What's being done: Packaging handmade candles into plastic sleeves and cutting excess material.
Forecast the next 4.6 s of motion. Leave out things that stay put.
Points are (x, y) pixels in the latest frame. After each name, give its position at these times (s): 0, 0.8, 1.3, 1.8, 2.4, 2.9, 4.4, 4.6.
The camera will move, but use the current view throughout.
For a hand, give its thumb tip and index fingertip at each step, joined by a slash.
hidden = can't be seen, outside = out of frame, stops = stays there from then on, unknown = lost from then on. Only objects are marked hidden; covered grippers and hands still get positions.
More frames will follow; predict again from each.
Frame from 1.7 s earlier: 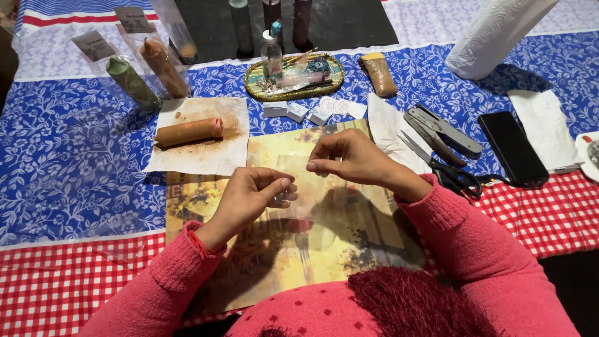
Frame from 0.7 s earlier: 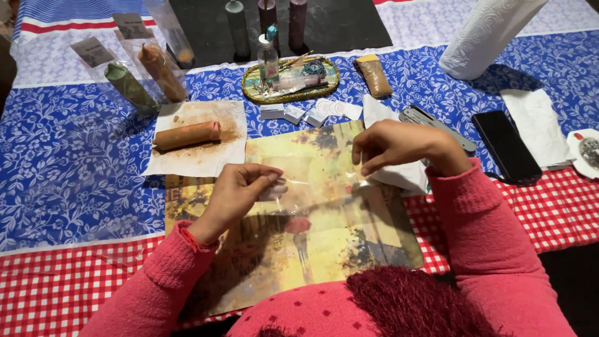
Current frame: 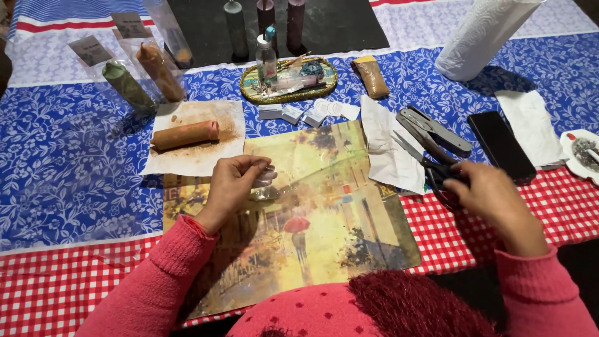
black-handled scissors: (431, 167) (488, 180) (349, 229) (326, 205) (325, 205) (323, 205) (329, 205) (330, 206)
left hand: (265, 164)/(270, 163) (261, 159)/(269, 157) (258, 152)/(267, 148) (268, 158)/(276, 152) (269, 160)/(279, 154) (265, 157)/(275, 151) (274, 165)/(286, 162) (275, 166)/(286, 164)
right hand: (450, 180)/(457, 170) (488, 213)/(497, 184) (351, 255)/(344, 253) (329, 218)/(302, 223) (321, 218)/(302, 223) (319, 229)/(314, 230) (322, 229)/(319, 229) (321, 228)/(320, 228)

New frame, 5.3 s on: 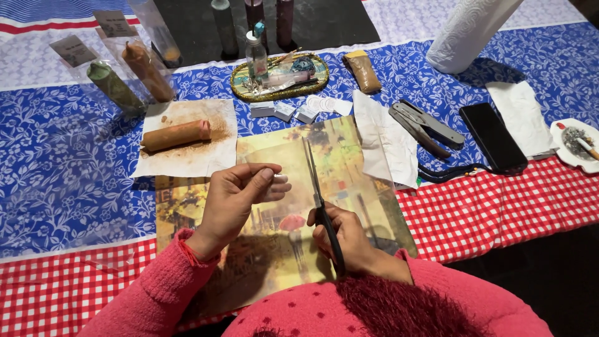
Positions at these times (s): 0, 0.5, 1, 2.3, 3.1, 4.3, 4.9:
black-handled scissors: (321, 207) (321, 205) (323, 202) (339, 211) (327, 205) (334, 209) (340, 212)
clear plastic sleeve: (299, 176) (298, 177) (296, 181) (293, 190) (287, 194) hidden (307, 202)
left hand: (266, 173)/(279, 170) (271, 176)/(284, 174) (273, 179)/(285, 177) (269, 181)/(283, 180) (268, 184)/(283, 185) (233, 197)/(220, 150) (301, 192)/(310, 171)
right hand: (314, 227)/(312, 227) (315, 225)/(311, 224) (314, 222)/(312, 224) (353, 240)/(329, 238) (345, 249)/(314, 223) (354, 247)/(320, 226) (378, 233)/(333, 242)

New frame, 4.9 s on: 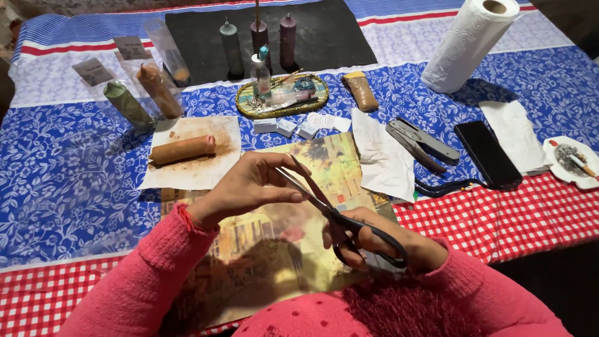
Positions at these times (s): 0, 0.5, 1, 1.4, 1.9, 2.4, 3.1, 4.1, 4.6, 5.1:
black-handled scissors: (335, 215) (336, 215) (346, 214) (350, 218) (355, 218) (357, 223) (353, 225) (347, 212) (424, 168) (433, 178)
clear plastic sleeve: (304, 208) (302, 216) (302, 221) (303, 227) (305, 229) (305, 232) (306, 240) (308, 243) (299, 211) (305, 205)
left hand: (298, 198)/(307, 178) (299, 207)/(304, 186) (294, 201)/(297, 202) (294, 206)/(300, 210) (295, 209)/(301, 212) (297, 212)/(304, 212) (297, 222)/(304, 220) (301, 229)/(305, 229) (280, 191)/(280, 186) (288, 188)/(281, 181)
right hand: (369, 232)/(329, 246) (376, 229)/(337, 247) (381, 223)/(344, 233) (387, 219)/(352, 234) (395, 222)/(357, 237) (395, 235)/(353, 236) (386, 255)/(360, 257) (378, 234)/(346, 244) (430, 191)/(449, 178) (359, 204)/(352, 172)

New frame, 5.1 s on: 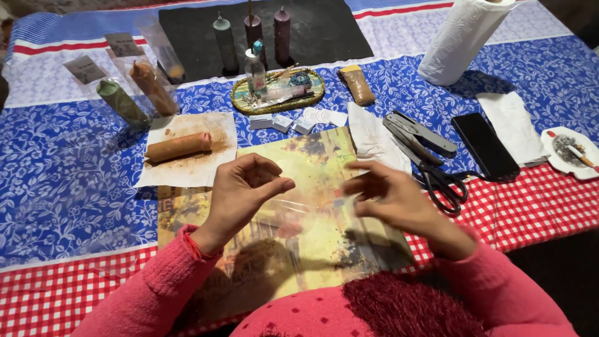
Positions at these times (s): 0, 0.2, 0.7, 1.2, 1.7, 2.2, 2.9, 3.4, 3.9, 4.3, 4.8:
clear plastic sleeve: (304, 199) (302, 194) (100, 155) (217, 160) (296, 181) (289, 193) (287, 189) (288, 186) (289, 189) (286, 185) (317, 111)
left hand: (288, 183)/(280, 176) (275, 179)/(269, 172) outside/(11, 140) (195, 141)/(191, 138) (282, 154)/(282, 150) (278, 159)/(279, 165) (281, 164)/(280, 165) (280, 164)/(280, 146) (280, 163)/(283, 163) (281, 163)/(278, 167) (277, 170)/(277, 164)
right hand: (359, 199)/(353, 167) (334, 179)/(332, 173) (225, 195)/(230, 193) (285, 124)/(266, 136) (296, 153)/(295, 148) (294, 160)/(298, 162) (294, 167)/(296, 166) (297, 164)/(303, 166) (296, 163)/(298, 166) (291, 166)/(289, 161) (368, 71)/(367, 75)

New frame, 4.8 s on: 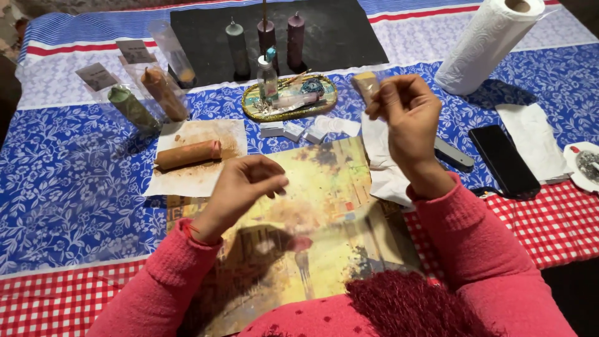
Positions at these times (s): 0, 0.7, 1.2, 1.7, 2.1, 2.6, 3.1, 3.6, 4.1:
clear plastic sleeve: (328, 126) (308, 121) (311, 119) (314, 141) (297, 215) (297, 217) (293, 235) (295, 261) (293, 273)
left hand: (285, 184)/(285, 178) (249, 147)/(249, 143) (253, 150)/(253, 152) (256, 158)/(244, 147) (295, 204)/(301, 173) (297, 199)/(292, 191) (294, 204)/(294, 200) (288, 231)/(281, 235) (286, 266)/(283, 261)
right hand: (381, 87)/(380, 90) (367, 91)/(367, 94) (366, 89)/(366, 97) (350, 114)/(349, 118) (313, 196)/(315, 181) (309, 189)/(304, 177) (313, 225)/(328, 216) (323, 245)/(319, 246) (325, 267)/(316, 272)

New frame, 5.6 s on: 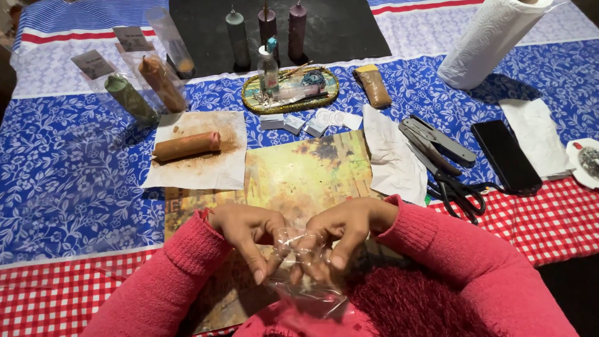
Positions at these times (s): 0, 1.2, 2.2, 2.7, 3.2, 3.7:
clear plastic sleeve: (305, 279) (302, 291) (291, 220) (289, 231) (289, 223) (296, 229)
left hand: (260, 279)/(262, 279) (275, 303)/(279, 300) (285, 220)/(265, 215) (263, 242)/(265, 237) (260, 254)/(274, 241) (255, 229)/(251, 234)
right hand: (340, 275)/(325, 282) (330, 306)/(326, 309) (307, 214)/(308, 209) (317, 248)/(314, 238) (316, 243)/(298, 233) (322, 253)/(316, 252)

